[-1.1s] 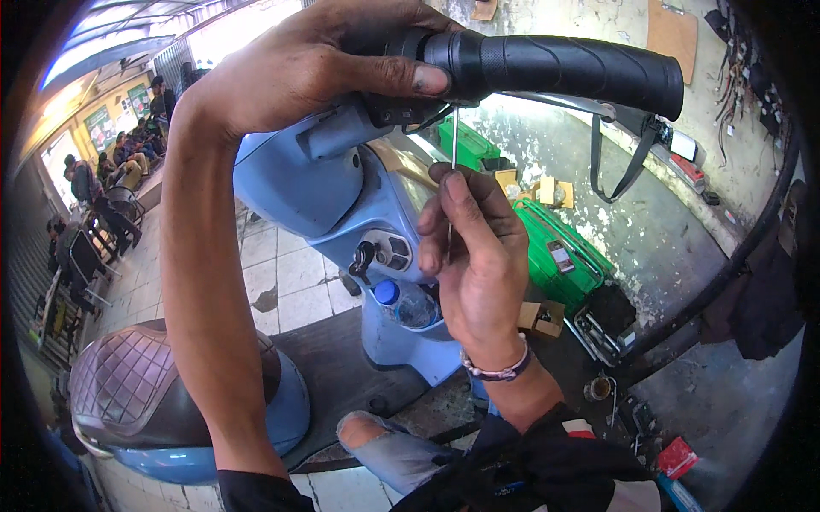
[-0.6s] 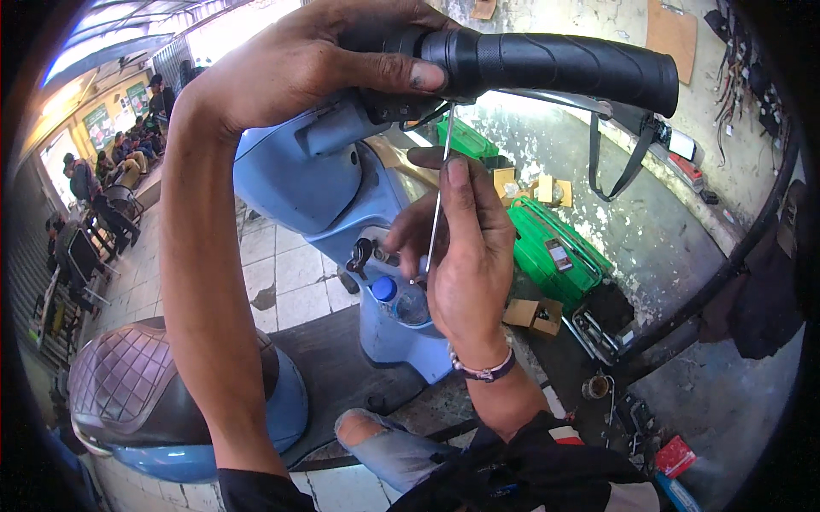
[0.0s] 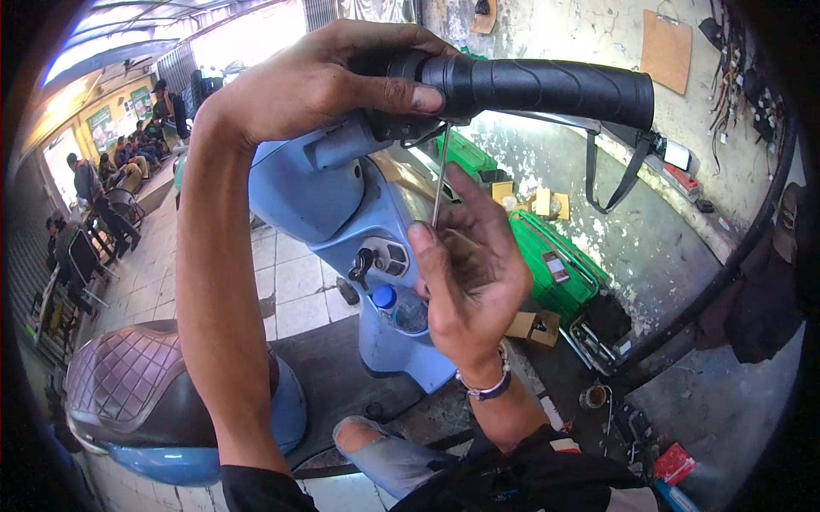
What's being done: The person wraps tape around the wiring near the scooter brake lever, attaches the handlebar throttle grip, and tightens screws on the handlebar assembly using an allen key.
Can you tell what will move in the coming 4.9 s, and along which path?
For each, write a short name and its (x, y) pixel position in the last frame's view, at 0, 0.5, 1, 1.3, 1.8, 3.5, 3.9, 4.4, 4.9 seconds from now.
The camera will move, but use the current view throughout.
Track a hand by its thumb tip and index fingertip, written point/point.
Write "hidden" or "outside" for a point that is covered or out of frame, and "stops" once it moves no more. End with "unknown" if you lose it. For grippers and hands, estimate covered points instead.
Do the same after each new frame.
long silver allen key: (437, 207) (442, 208) (442, 204) (441, 202) (438, 234) (450, 199) stops
left hand: (440, 105)/(443, 74) (439, 111)/(443, 72) (437, 124)/(459, 59) (454, 137)/(471, 67) (444, 129)/(466, 72) (456, 109)/(462, 73) (447, 115)/(460, 73) (453, 115)/(457, 71) (455, 115)/(451, 73)
right hand: (420, 236)/(453, 171) (412, 289)/(453, 205) (431, 281)/(441, 224) (440, 256)/(434, 219) (437, 259)/(436, 204) (442, 262)/(420, 251) (450, 268)/(428, 241) (445, 287)/(448, 247) (471, 254)/(447, 245)

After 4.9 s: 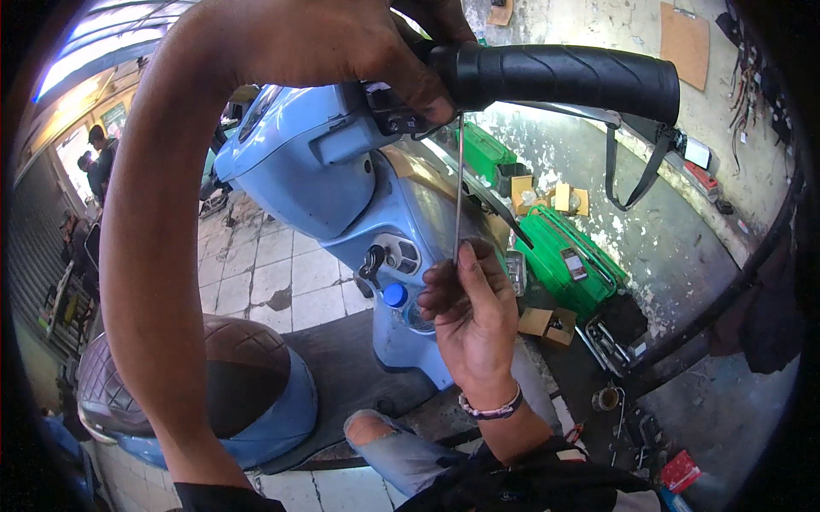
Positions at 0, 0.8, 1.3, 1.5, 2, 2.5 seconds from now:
long silver allen key: (459, 201) (455, 196) (453, 201) (531, 187) (740, 167) (730, 195)
left hand: (460, 108)/(459, 63) (456, 113)/(455, 62) (433, 123)/(456, 56) (445, 134)/(453, 60) (461, 133)/(456, 61) (466, 130)/(461, 63)
right hand: (484, 255)/(459, 244) (445, 267)/(436, 247) (457, 260)/(436, 236) (444, 281)/(428, 264) (681, 112)/(654, 102) (644, 115)/(636, 84)

